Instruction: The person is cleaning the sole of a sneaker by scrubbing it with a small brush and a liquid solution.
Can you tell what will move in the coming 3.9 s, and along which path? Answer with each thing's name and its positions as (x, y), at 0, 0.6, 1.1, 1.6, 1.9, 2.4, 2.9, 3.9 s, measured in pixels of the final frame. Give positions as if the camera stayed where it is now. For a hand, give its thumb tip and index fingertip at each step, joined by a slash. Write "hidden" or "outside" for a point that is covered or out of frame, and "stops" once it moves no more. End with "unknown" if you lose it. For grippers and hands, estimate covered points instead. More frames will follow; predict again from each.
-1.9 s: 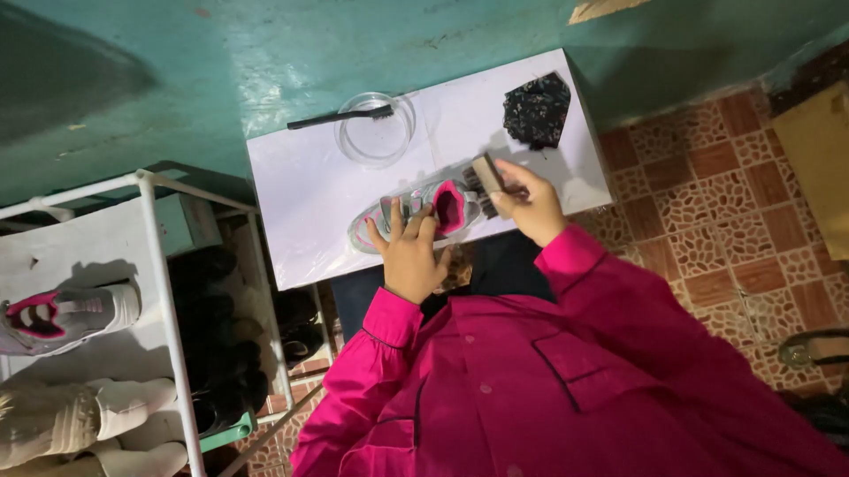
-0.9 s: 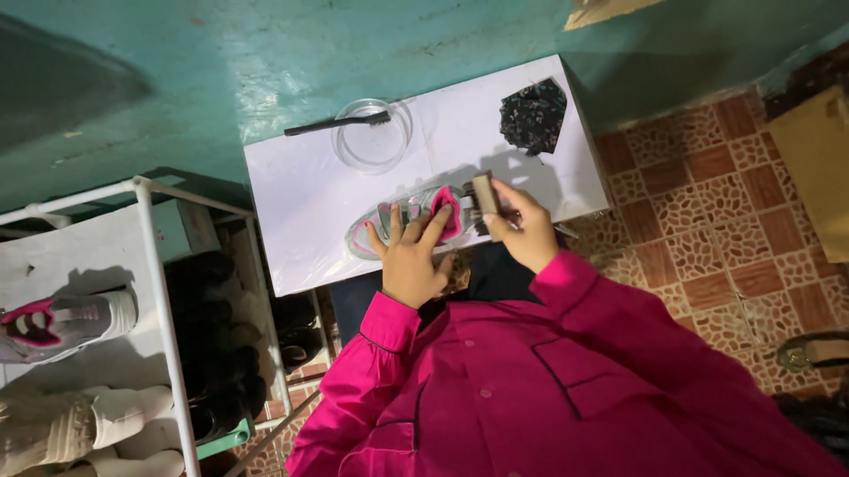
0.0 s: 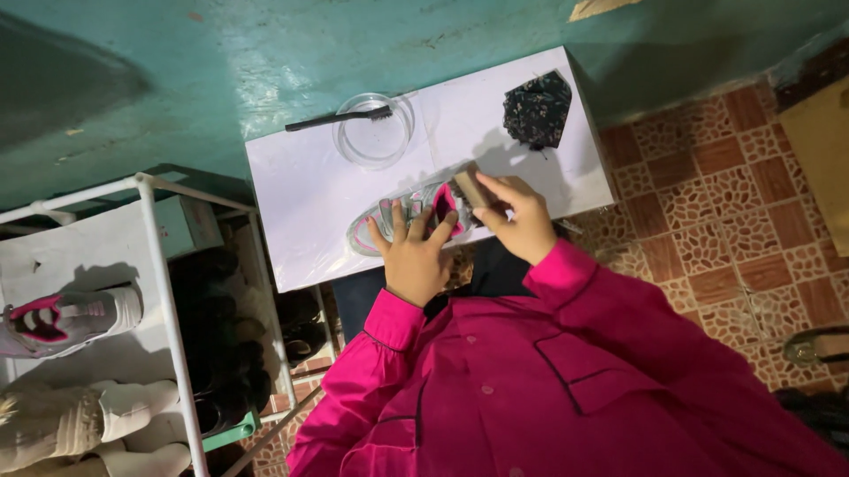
grey and pink sneaker: (413, 216) (413, 216) (414, 219) (410, 222) (409, 221) (428, 214) (436, 210) (425, 212)
wooden scrubbing brush: (472, 192) (480, 186) (489, 194) (489, 189) (484, 191) (485, 187) (472, 187) (423, 191)
left hand: (444, 255)/(454, 215) (443, 253)/(455, 212) (443, 255)/(457, 213) (351, 259)/(337, 234) (381, 262)/(377, 244) (434, 269)/(426, 227) (435, 266)/(429, 236) (442, 269)/(438, 232)
right hand: (478, 209)/(479, 174) (485, 201)/(487, 167) (491, 205)/(496, 175) (496, 202)/(504, 171) (490, 203)/(500, 173) (490, 200)/(502, 170) (482, 199)/(476, 179) (446, 203)/(420, 203)

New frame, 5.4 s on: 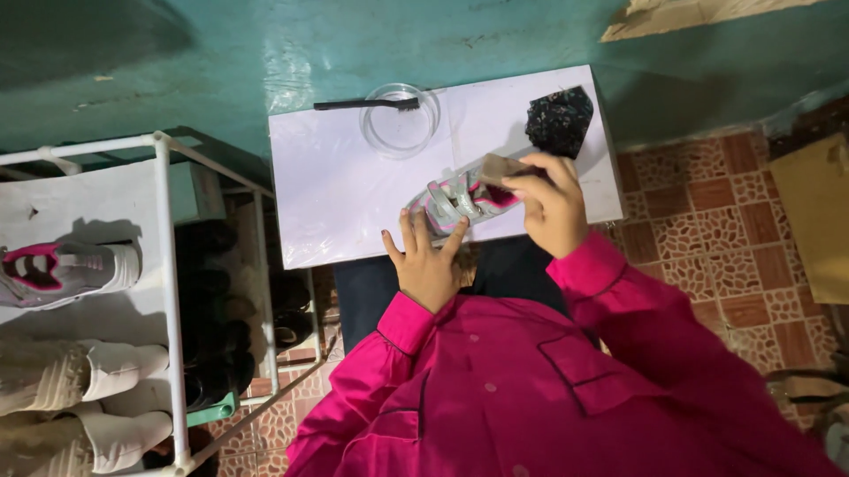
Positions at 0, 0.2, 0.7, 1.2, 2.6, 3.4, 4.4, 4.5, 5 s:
grey and pink sneaker: (467, 195) (470, 194) (471, 193) (479, 191) (267, 102) (283, 91) (288, 87) (288, 88) (291, 95)
wooden scrubbing brush: (504, 172) (511, 186) (509, 195) (562, 189) (625, 165) (611, 161) (602, 166) (598, 165) (588, 166)
left hand: (454, 265)/(464, 220) (457, 268)/(466, 220) (466, 269)/(468, 221) (492, 216)/(486, 195) (265, 140)/(257, 141) (324, 126)/(310, 127) (319, 130)/(294, 123) (314, 136)/(290, 127) (301, 168)/(270, 155)
right hand: (526, 184)/(504, 184) (530, 197)/(520, 185) (517, 209)/(515, 188) (555, 204)/(577, 176) (615, 180)/(675, 153) (603, 177)/(661, 149) (593, 181)/(648, 152) (591, 181)/(644, 152) (583, 181)/(635, 150)

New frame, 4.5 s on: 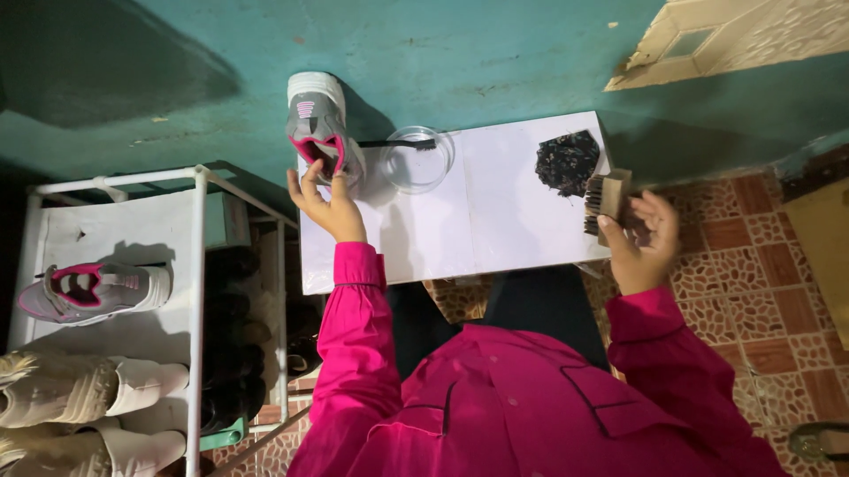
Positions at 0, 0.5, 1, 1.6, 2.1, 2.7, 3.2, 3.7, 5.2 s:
grey and pink sneaker: (322, 129) (324, 135) (321, 123) (321, 122) (323, 117) (321, 119) (322, 116) (322, 118) (458, 188)
wooden scrubbing brush: (606, 204) (597, 204) (597, 205) (604, 207) (600, 209) (596, 211) (595, 212) (595, 212) (587, 210)
left hand: (342, 171)/(321, 162) (328, 199)/(301, 187) (279, 166)/(314, 140) (260, 142)/(304, 137) (264, 138)/(310, 137) (264, 137)/(314, 132) (275, 147)/(315, 133) (270, 135)/(319, 129) (391, 190)/(449, 202)
right hand: (600, 218)/(650, 192) (593, 218)/(641, 191) (592, 218)/(638, 191) (599, 219)/(646, 194) (595, 223)/(641, 197) (594, 224)/(637, 199) (593, 226)/(637, 200) (592, 226)/(635, 200) (587, 223)/(623, 200)

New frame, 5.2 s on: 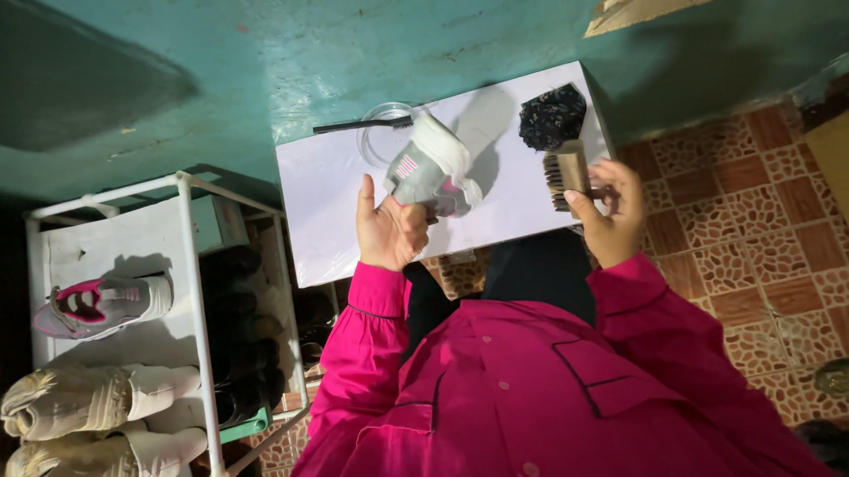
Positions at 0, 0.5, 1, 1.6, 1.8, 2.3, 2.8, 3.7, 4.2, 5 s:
grey and pink sneaker: (431, 168) (449, 188) (456, 190) (453, 187) (447, 189) (456, 185) (435, 216) (428, 218) (392, 221) (383, 217)
wooden scrubbing brush: (566, 176) (492, 168) (489, 157) (492, 153) (490, 159) (491, 171) (550, 157) (536, 166) (497, 142) (383, 135)
left hand: (360, 180)/(419, 185) (387, 188)/(442, 202) (409, 194)/(442, 226) (422, 210)/(426, 204) (417, 206)/(393, 182) (490, 210)/(448, 106) (447, 254)/(403, 161) (437, 252)/(403, 191) (404, 244)/(358, 188) (393, 255)/(350, 177)
right hand: (568, 190)/(604, 161) (512, 170)/(484, 179) (504, 160)/(482, 167) (503, 160)/(486, 160) (500, 165)/(484, 165) (498, 180)/(483, 179) (560, 167)/(573, 133) (544, 174)/(573, 133) (499, 151)/(518, 108) (393, 143)/(382, 131)

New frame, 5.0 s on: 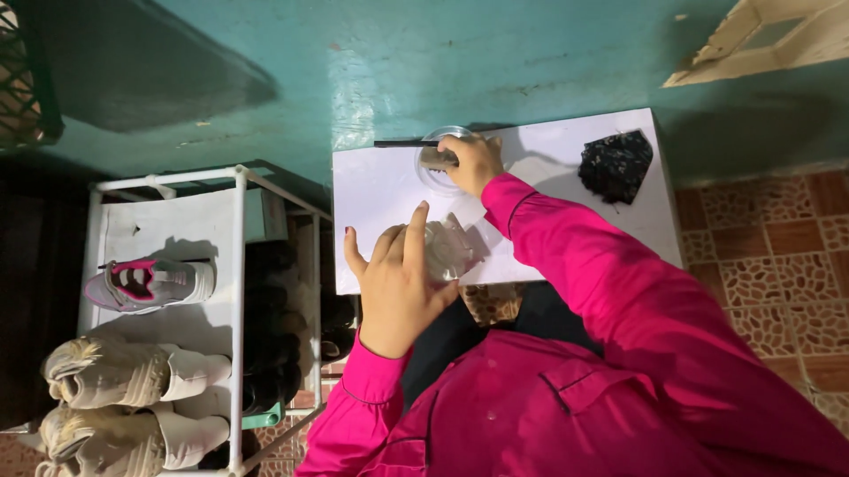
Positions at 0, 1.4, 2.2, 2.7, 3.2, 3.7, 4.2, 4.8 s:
grey and pink sneaker: (444, 249) (443, 251) (441, 250) (443, 246) (443, 246) (458, 258) (469, 259) (457, 254)
wooden scrubbing brush: (440, 156) (449, 157) (447, 159) (451, 159) (470, 215) (479, 236) (487, 238) (482, 229)
left hand: (447, 286)/(420, 207) (446, 292)/(411, 212) (449, 290)/(413, 211) (454, 285)/(413, 213) (451, 280)/(422, 225) (471, 289)/(441, 236) (485, 289)/(456, 236) (472, 284)/(439, 233)
right hand: (449, 166)/(440, 152) (455, 172)/(451, 149) (453, 174)/(447, 153) (455, 171)/(453, 146) (478, 228)/(470, 192) (488, 251)/(488, 220) (489, 244)/(492, 216) (475, 234)/(477, 211)

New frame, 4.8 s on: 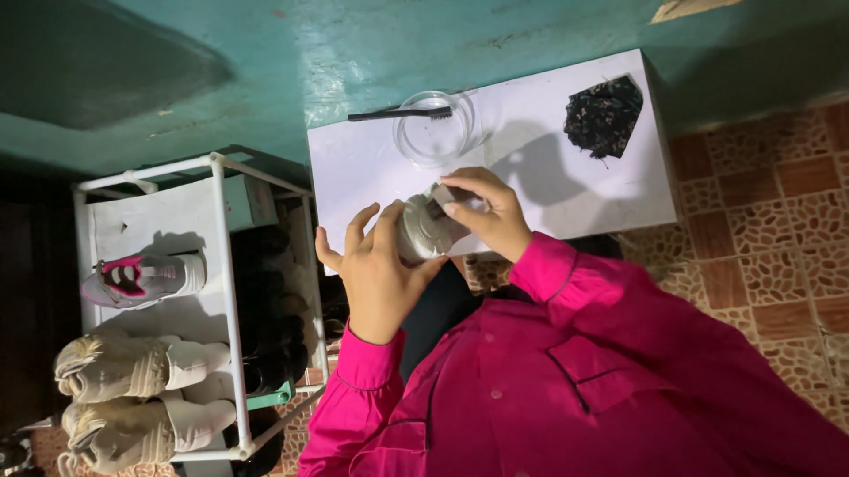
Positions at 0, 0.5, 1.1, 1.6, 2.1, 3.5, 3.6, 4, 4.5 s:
wooden scrubbing brush: (451, 199) (442, 199) (436, 214) (438, 211) (437, 233) (423, 226) (427, 220) (441, 195) (425, 239)
left hand: (443, 257)/(401, 208) (436, 264)/(392, 212) (444, 254)/(397, 207) (444, 253)/(394, 208) (434, 255)/(382, 211) (443, 262)/(392, 213) (444, 260)/(399, 214) (434, 267)/(386, 215) (439, 260)/(390, 215)
right hand: (444, 205)/(444, 180) (437, 204)/(437, 180) (433, 222)/(431, 191) (439, 220)/(436, 191) (431, 245)/(430, 214) (419, 238)/(418, 205) (420, 229)/(419, 199) (433, 203)/(433, 180) (419, 251)/(418, 217)

